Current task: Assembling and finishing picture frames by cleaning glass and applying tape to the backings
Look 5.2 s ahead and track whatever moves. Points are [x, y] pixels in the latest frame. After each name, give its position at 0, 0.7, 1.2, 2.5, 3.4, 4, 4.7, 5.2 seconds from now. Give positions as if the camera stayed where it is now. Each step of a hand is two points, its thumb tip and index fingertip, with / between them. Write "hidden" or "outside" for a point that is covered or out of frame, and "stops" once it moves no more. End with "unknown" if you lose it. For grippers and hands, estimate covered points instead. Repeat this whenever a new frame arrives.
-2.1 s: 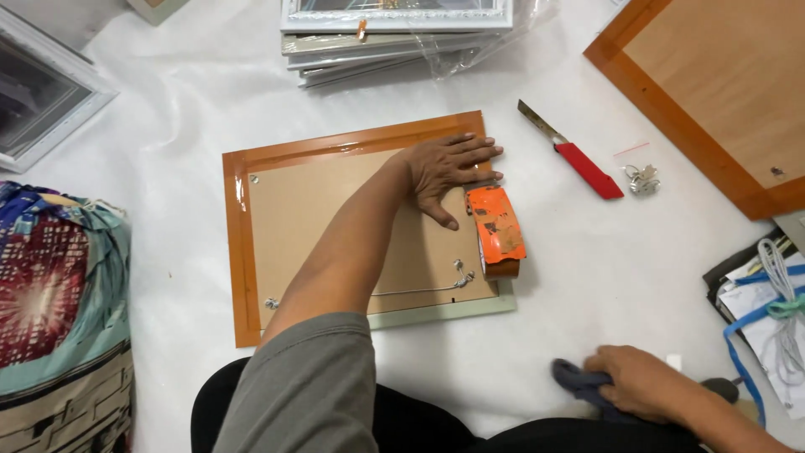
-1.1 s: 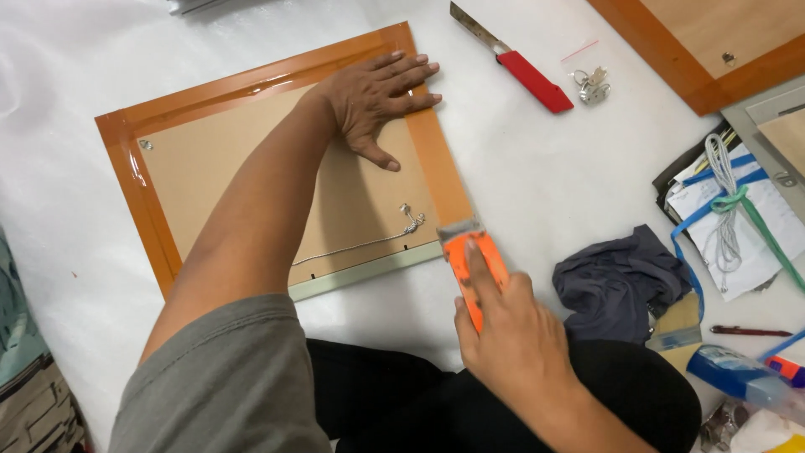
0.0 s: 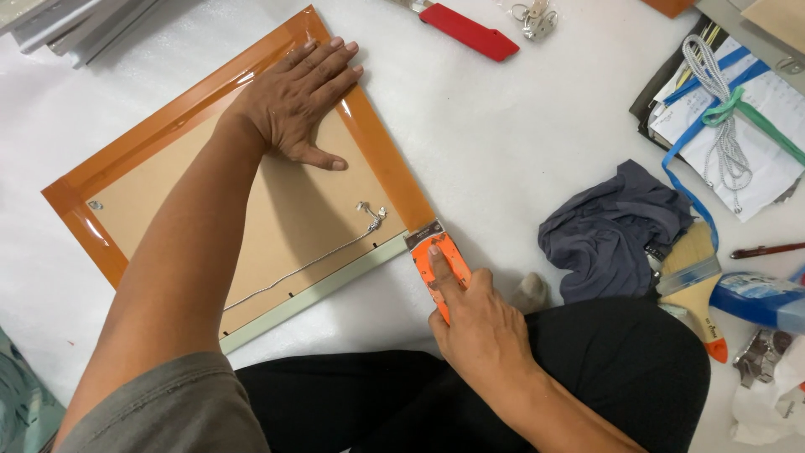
orange tape dispenser: [439, 266] [440, 265] [439, 266] [435, 281] [430, 282] [429, 288] stops
left hand: [345, 168]/[359, 68] [345, 170]/[356, 70] [344, 169]/[355, 69] [405, 249]/[427, 233] [401, 249]/[422, 230] [408, 257]/[428, 242] [411, 262]/[432, 241] [412, 252]/[430, 239]
right hand: [439, 313]/[437, 250] [439, 313]/[440, 253] [438, 313]/[437, 248] [435, 324]/[431, 261] [427, 322]/[431, 261] [435, 330]/[435, 266] stops

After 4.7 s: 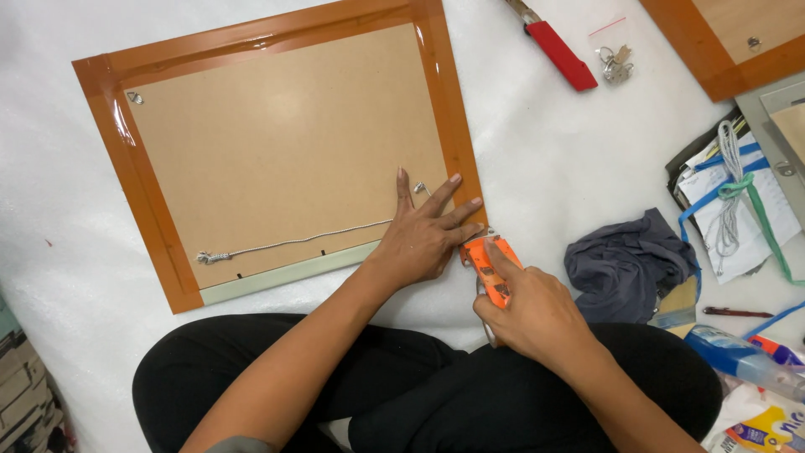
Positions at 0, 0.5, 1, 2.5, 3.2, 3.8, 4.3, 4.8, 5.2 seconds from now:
orange tape dispenser: [492, 266] [495, 266] [493, 262] [487, 256] [593, 267] [594, 213] stops
dark grey cloth: [629, 266] [629, 266] [629, 266] [629, 266] [629, 266] [629, 266] [580, 177] [446, 68] outside
left hand: [451, 240]/[479, 224] [457, 230]/[480, 222] [454, 231]/[486, 211] [450, 229]/[480, 212] [455, 239]/[483, 188] [463, 239]/[474, 186] [468, 276]/[460, 207] [477, 293]/[462, 207] [470, 276]/[465, 203]
right hand: [481, 301]/[489, 248] [486, 302]/[490, 249] [487, 295]/[492, 246] [484, 280]/[482, 240] [602, 260]/[580, 206] [612, 273]/[658, 219] [612, 201]/[608, 143] [446, 95]/[425, 59] outside

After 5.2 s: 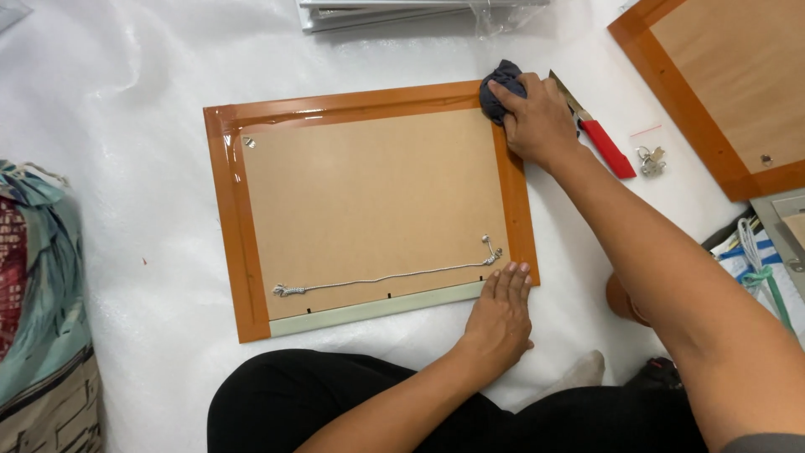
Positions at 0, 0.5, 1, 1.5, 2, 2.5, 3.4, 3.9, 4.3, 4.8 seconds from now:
dark grey cloth: [503, 92] [547, 235] [519, 182] [512, 142] [523, 149] [552, 303] [582, 300] [582, 300] [582, 300] [597, 301]
picture frame with brown taped backing and hanging cord: [374, 209] [374, 209] [374, 209] [374, 209] [374, 209] [374, 209] [397, 192] [421, 183] [411, 185] [421, 182]
left hand: [528, 346]/[525, 279] [542, 367]/[539, 292] [548, 338]/[539, 275] [541, 342]/[538, 277] [539, 342]/[545, 279] [539, 322]/[541, 301] [233, 193]/[228, 215] [265, 138]/[247, 98] [248, 103]/[261, 74] [299, 227]/[257, 245]
right hand: [509, 114]/[493, 91] [550, 265]/[523, 243] [515, 152]/[505, 123] [524, 92]/[522, 77] [524, 129]/[510, 100] [548, 299]/[531, 279] [534, 232]/[552, 251] [544, 234]/[569, 225] [537, 234]/[561, 220] [656, 249]/[640, 233]

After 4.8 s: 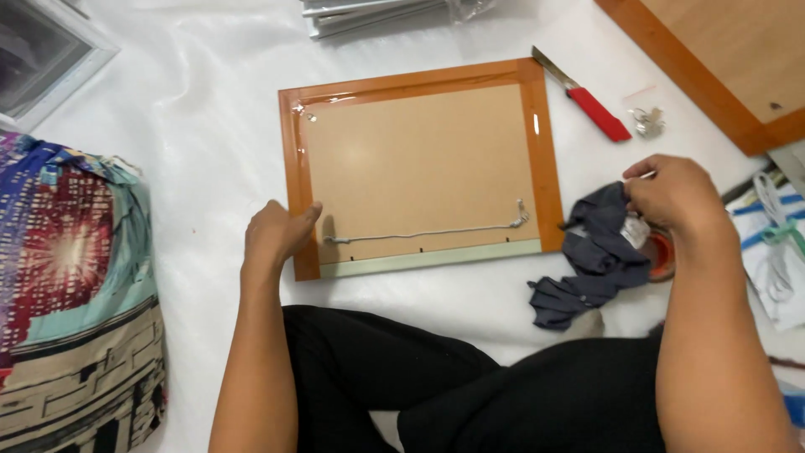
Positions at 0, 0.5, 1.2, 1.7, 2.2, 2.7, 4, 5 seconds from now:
orange tape dispenser: [658, 252] [672, 241] [780, 174] outside [658, 223] [534, 257] [403, 270] [398, 259]
dark grey cloth: [594, 255] [596, 265] [623, 234] [667, 239] [481, 263] stops
left hand: [317, 207]/[288, 227] [306, 217]/[295, 248] [673, 204]/[595, 156] [665, 223]/[629, 191] [523, 175]/[526, 191] [424, 235]/[435, 251] [269, 281]/[270, 287] [277, 273]/[262, 264]
right hand: [639, 196]/[626, 186] [693, 249]/[704, 265] outside outside [657, 201]/[655, 158] [553, 243]/[537, 192] [448, 281]/[409, 249] [431, 276]/[405, 259]

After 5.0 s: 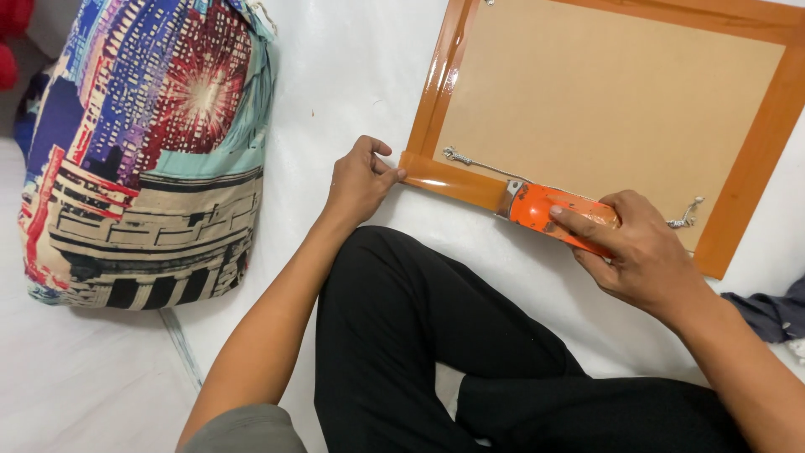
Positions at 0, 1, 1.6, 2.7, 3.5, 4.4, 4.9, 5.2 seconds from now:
orange tape dispenser: [557, 214] [555, 212] [554, 213] [556, 213] [549, 214] [546, 213] [531, 204] [527, 204]
left hand: [401, 170]/[388, 155] [402, 174]/[390, 160] [402, 175]/[390, 159] [404, 176]/[370, 155] [413, 217]/[398, 174] [461, 223]/[406, 155] [502, 264]/[474, 172] [514, 276]/[490, 177]
right hand: [579, 244]/[560, 214] [574, 241]/[554, 212] [573, 242]/[552, 212] [574, 243]/[552, 213] [570, 242]/[548, 211] [559, 248]/[542, 209] [545, 252]/[531, 208] [542, 238]/[519, 198]

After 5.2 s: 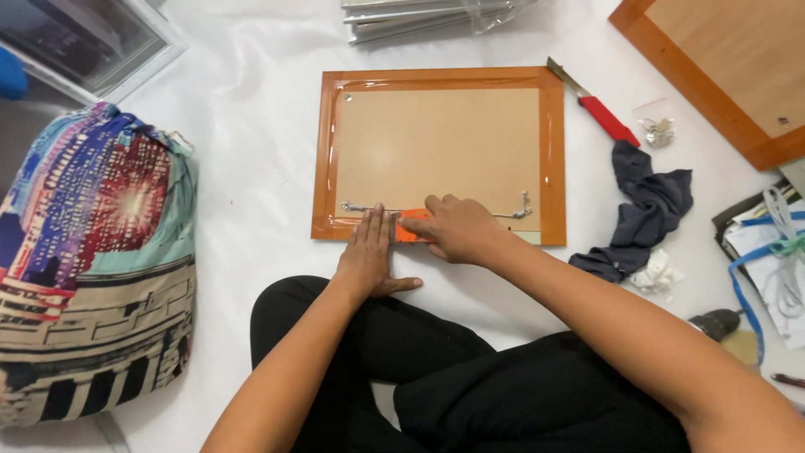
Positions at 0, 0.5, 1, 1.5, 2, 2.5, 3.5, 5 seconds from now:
orange tape dispenser: [415, 225] [535, 241] [608, 243] [603, 243] [602, 244] [603, 245] [615, 243] [602, 239]
left hand: [423, 285]/[387, 214] [419, 288]/[391, 218] [421, 293]/[390, 223] [422, 294]/[390, 225] [422, 293]/[391, 224] [423, 294]/[392, 225] [585, 312]/[555, 231] [577, 304]/[575, 229]
right hand: [433, 248]/[408, 222] [555, 258]/[531, 236] [634, 260]/[603, 235] [626, 258]/[596, 236] [622, 259]/[595, 237] [622, 260]/[594, 239] [693, 250]/[687, 224] [619, 253]/[591, 223]

